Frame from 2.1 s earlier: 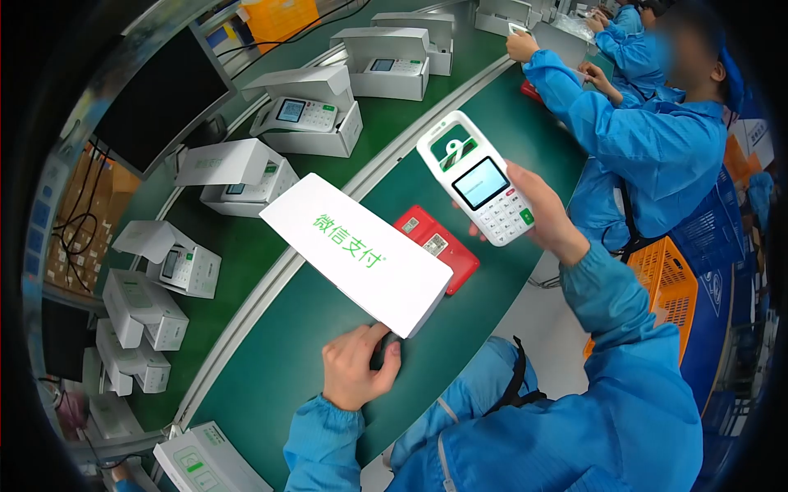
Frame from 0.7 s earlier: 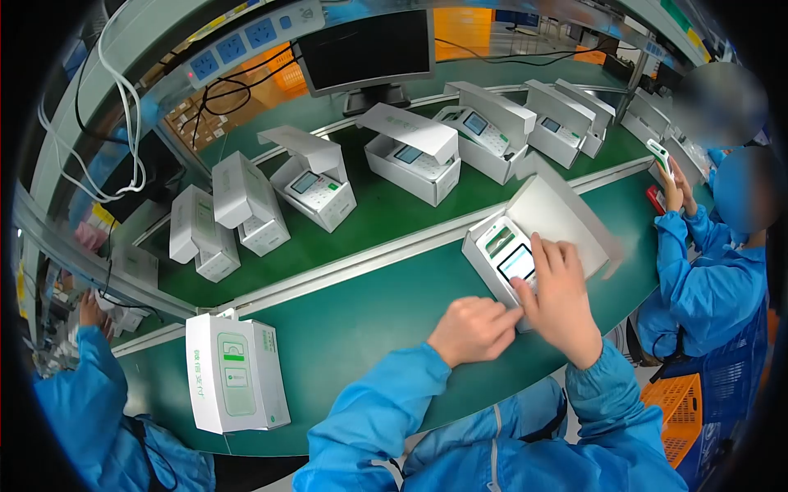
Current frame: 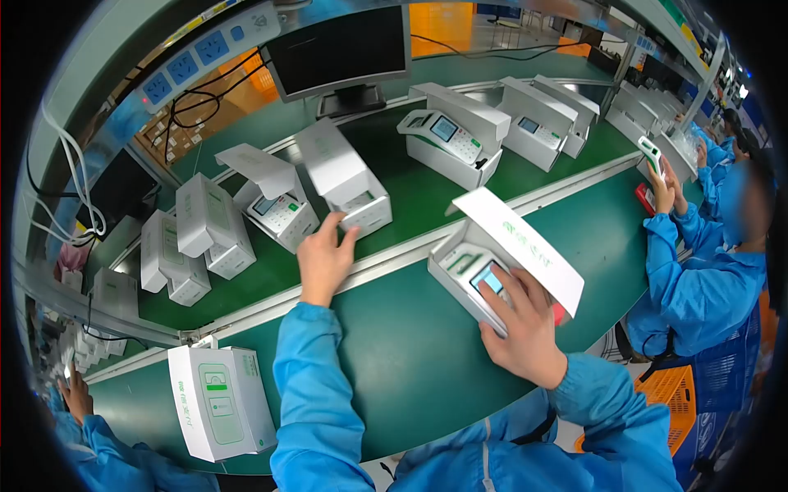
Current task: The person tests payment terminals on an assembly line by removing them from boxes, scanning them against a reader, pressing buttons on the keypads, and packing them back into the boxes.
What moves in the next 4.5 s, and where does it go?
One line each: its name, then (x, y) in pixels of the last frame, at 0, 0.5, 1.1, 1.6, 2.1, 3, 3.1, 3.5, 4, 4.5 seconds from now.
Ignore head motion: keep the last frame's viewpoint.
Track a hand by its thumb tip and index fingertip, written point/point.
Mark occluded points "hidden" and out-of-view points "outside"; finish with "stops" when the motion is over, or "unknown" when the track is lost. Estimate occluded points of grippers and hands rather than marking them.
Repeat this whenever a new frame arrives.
white and green payment terminal: (484, 280) (373, 181) (373, 181) (373, 181) (373, 181) hidden hidden hidden hidden hidden
white cardboard terminal box: (502, 263) (360, 166) stops
white box with terminal inside: (345, 181) (318, 191) (309, 195) stops
white and green payment terminal: (443, 133) (443, 133) (457, 176) (458, 220) (415, 181) (403, 207) (408, 201) (419, 205) (426, 198) (433, 194)
white cardboard terminal box: (457, 138) (457, 138) (474, 175) (499, 230) (539, 209) stops
left hand: (357, 228)/(343, 217) (325, 240)/(321, 235) (335, 240)/(337, 240) (356, 250)/(357, 250) (412, 282)/(403, 209) (441, 327)/(419, 240) (444, 324)/(424, 239) (463, 322)/(434, 226) (479, 306)/(446, 218) (495, 306)/(455, 223)
right hand: (492, 325)/(485, 288) (375, 220)/(363, 202) (466, 240)/(471, 223) (450, 247)/(482, 195) (413, 230)/(444, 132) (477, 274)/(463, 138) (483, 273)/(468, 137) (512, 276)/(483, 139) (528, 273)/(495, 137) (551, 270)/(514, 128)

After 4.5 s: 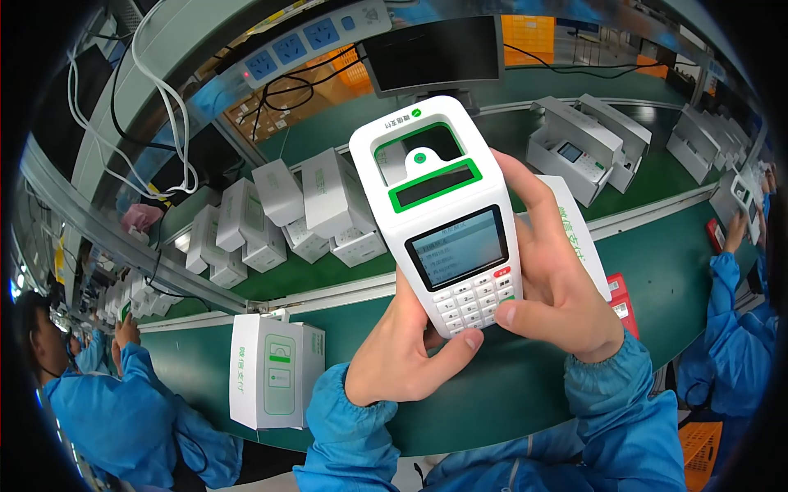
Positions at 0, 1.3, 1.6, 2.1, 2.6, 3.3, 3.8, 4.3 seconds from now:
white and green payment terminal: (441, 219) (685, 254) (677, 286) (672, 287) (676, 286) (681, 285) (684, 280) (685, 277)
left hand: (467, 337)/(444, 249) (586, 361)/(584, 307) (563, 320)/(561, 308) (553, 319)/(552, 304) (563, 321)/(558, 308) (571, 321)/(572, 304) (573, 322)/(576, 301) (575, 320)/(578, 299)
right hand: (508, 309)/(493, 154) (728, 263)/(646, 214) (678, 319)/(680, 257) (673, 311)/(665, 268) (679, 310)/(670, 268) (683, 311)/(676, 267) (687, 308)/(680, 263) (689, 304)/(681, 258)

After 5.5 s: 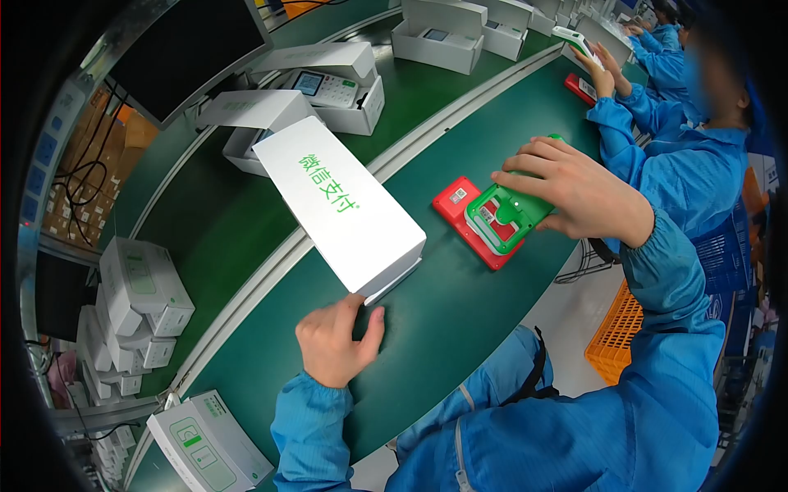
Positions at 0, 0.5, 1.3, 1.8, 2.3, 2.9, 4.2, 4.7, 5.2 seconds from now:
white and green payment terminal: (512, 209) (511, 204) (538, 170) (534, 179) (535, 176) (532, 181) (548, 183) (559, 168) (564, 188)
white cardboard terminal box: (341, 212) (324, 218) (353, 199) (360, 191) (225, 282) (255, 266) (289, 243) (309, 231) (332, 221)
left hand: (375, 309)/(361, 296) (376, 298)/(360, 293) (387, 290)/(372, 286) (387, 287)/(377, 282) (304, 337)/(294, 334) (319, 341)/(315, 347) (356, 321)/(343, 327) (377, 319)/(368, 323) (400, 315)/(389, 319)
right hand: (544, 221)/(502, 177) (546, 217)/(503, 171) (568, 161)/(532, 181) (561, 207)/(529, 161) (564, 195)/(528, 161) (563, 200)/(526, 164) (562, 216)/(558, 167) (582, 143)/(544, 157) (596, 218)/(543, 165)

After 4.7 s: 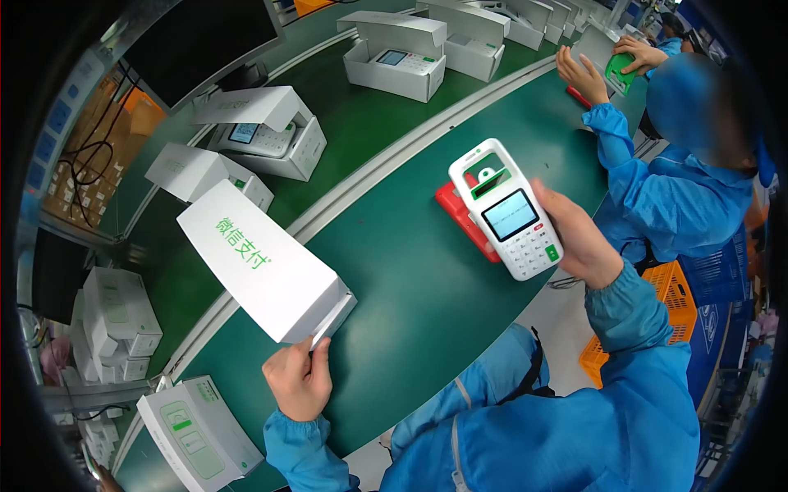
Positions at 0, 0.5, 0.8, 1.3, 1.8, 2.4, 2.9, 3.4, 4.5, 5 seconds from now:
white and green payment terminal: (505, 209) (490, 240) (465, 397) (371, 236) (375, 222) (380, 118) (316, 106) stops
white cardboard terminal box: (265, 264) (280, 260) (354, 234) (400, 209) (416, 198) (384, 90) (313, 93) stops
white and green payment terminal: (256, 138) (256, 138) (256, 138) (256, 138) (256, 138) (227, 160) (282, 183) (379, 225) (398, 435) (396, 424)
white cardboard terminal box: (270, 133) (270, 133) (270, 133) (270, 133) (270, 133) (244, 146) (395, 264) (471, 217) (455, 258) (455, 258)
left hand: (322, 339)/(313, 343) (338, 339)/(328, 342) (398, 333)/(388, 328) (360, 342)/(365, 327) (318, 284)/(325, 273) (305, 199)/(291, 196) (453, 349)/(442, 341) (462, 339)/(453, 332) (471, 439)/(403, 375) (465, 437)/(409, 377)
right hand: (534, 183)/(495, 193) (525, 272)/(483, 208) (512, 404)/(452, 350) (406, 296)/(375, 241) (381, 284)/(364, 224) (382, 155)/(368, 122) (582, 443)/(510, 445) (380, 257)/(400, 170) (485, 425)/(400, 285) (473, 420)/(405, 284)

